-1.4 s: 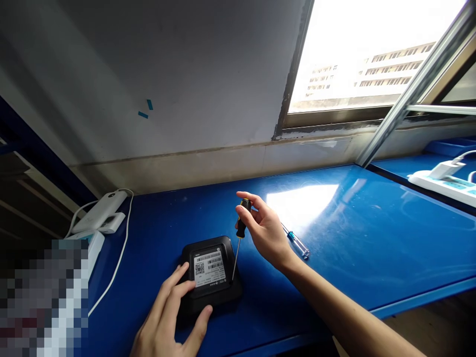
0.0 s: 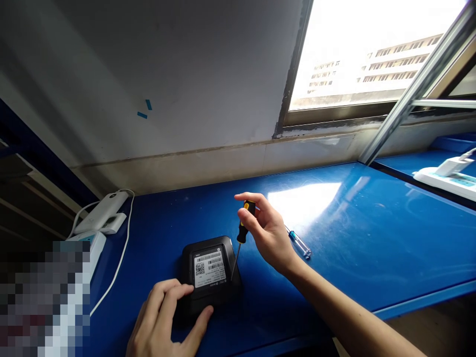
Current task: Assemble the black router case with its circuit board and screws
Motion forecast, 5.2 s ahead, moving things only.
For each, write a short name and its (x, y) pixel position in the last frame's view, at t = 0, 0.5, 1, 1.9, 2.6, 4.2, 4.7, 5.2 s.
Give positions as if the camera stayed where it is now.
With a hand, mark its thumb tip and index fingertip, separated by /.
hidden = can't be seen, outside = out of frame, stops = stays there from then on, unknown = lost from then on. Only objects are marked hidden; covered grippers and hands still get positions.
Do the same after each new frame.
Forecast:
black router cover with white label: (211, 273) (211, 274) (215, 266) (223, 264) (225, 263) hidden hidden (225, 264)
black and yellow screwdriver: (242, 238) (238, 243) (243, 233) (247, 229) (233, 232) (232, 236) (231, 231) (230, 232)
right hand: (241, 208)/(235, 199) (234, 213)/(232, 200) (240, 207)/(238, 194) (245, 200)/(246, 188) (235, 213)/(242, 200) (237, 208)/(231, 199) (237, 208)/(234, 195) (238, 207)/(234, 195)

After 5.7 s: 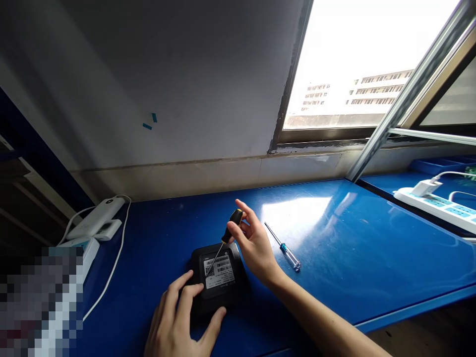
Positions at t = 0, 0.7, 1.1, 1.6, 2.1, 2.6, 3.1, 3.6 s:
black and yellow screwdriver: (225, 239) (252, 218) (248, 220) (249, 220) (249, 220) (250, 219) (253, 222) (246, 237)
left hand: (216, 302)/(202, 288) (214, 304)/(203, 285) (214, 303)/(203, 286) (214, 303)/(202, 285) (214, 304)/(204, 286) (214, 303)/(203, 286) (213, 306)/(204, 286) (209, 298)/(200, 277)
right hand: (230, 220)/(236, 200) (257, 202)/(265, 188) (253, 205)/(260, 190) (259, 202)/(259, 194) (255, 202)/(260, 193) (255, 203)/(259, 194) (260, 200)/(266, 200) (249, 209)/(251, 203)

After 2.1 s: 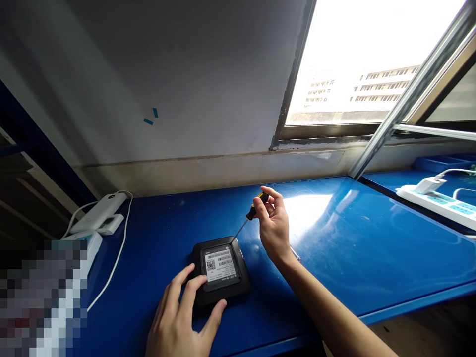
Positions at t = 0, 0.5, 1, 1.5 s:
black and yellow screwdriver: (251, 215) (251, 215) (254, 218) (248, 232)
right hand: (257, 197)/(261, 189) (256, 198)/(261, 189) (262, 195)/(268, 195) (251, 204)/(253, 198)

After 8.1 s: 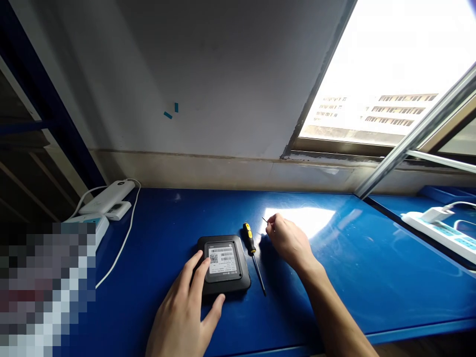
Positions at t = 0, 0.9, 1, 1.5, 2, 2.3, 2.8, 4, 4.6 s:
clear and blue handled screwdriver: (277, 231) (269, 219) (261, 219) (257, 235) (258, 240) (271, 254) (280, 275) (265, 238) (275, 245)
left hand: (211, 289)/(208, 260) (208, 284)/(204, 257) (207, 283)/(203, 256) (208, 284)/(203, 256) (207, 285)/(203, 256) (208, 285)/(202, 258) (212, 285)/(199, 256) (212, 287)/(203, 258) (210, 285)/(203, 258)
right hand: (272, 224)/(269, 224) (242, 228)/(239, 227) (242, 235)/(244, 230) (248, 259)/(248, 259) (246, 265)/(250, 263) (248, 270)/(258, 268) (249, 273)/(264, 277) (242, 244)/(257, 247) (247, 242)/(255, 245)

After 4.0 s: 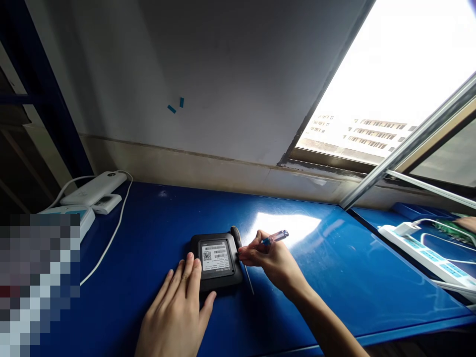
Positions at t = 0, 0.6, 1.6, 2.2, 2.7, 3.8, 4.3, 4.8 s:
clear and blue handled screwdriver: (266, 242) (275, 249) (274, 248) (281, 250) (290, 246) (279, 252) stops
left hand: (206, 290)/(198, 259) (203, 288)/(197, 259) (204, 287)/(193, 261) (201, 289)/(190, 262) (198, 287)/(188, 262) (204, 284)/(197, 260) (201, 290)/(190, 253) (201, 286)/(189, 252)
right hand: (241, 246)/(254, 250) (246, 244)/(252, 248) (245, 248)/(251, 251) (251, 247)/(246, 251) (255, 244)/(254, 251) (230, 231)/(231, 236) (219, 239)/(223, 228) (226, 233)/(229, 232)

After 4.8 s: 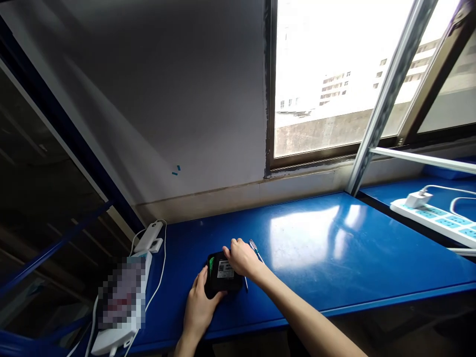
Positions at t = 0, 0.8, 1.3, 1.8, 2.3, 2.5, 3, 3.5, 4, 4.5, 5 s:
black router cover with white label: (226, 272) (235, 266) (237, 267) (222, 269) (225, 253) (224, 253) (224, 253) (226, 251) (234, 286) stops
black router shell with green circuit board: (212, 273) (196, 280) (186, 282) (185, 283) (186, 276) stops
black and yellow screwdriver: (244, 273) (244, 273) (244, 273) (244, 273) (244, 273) (244, 273) (249, 262) (247, 235) (250, 233) (237, 246) (236, 244)
left hand: (219, 288)/(209, 267) (202, 289)/(194, 280) (190, 287)/(182, 282) (188, 289)/(181, 283) (206, 275)/(204, 265) (215, 267)/(211, 258) (213, 270)/(208, 251) (221, 265)/(219, 233) (231, 313)/(224, 267) (241, 307)/(230, 270) (243, 310)/(230, 270)
right hand: (226, 249)/(232, 248) (240, 292)/(232, 241) (239, 276)/(221, 240) (216, 267)/(201, 249) (234, 252)/(232, 240) (238, 252)/(236, 243) (248, 250)/(246, 242) (246, 229)/(250, 217) (254, 228)/(258, 216) (241, 243)/(240, 229) (241, 242)/(240, 229)

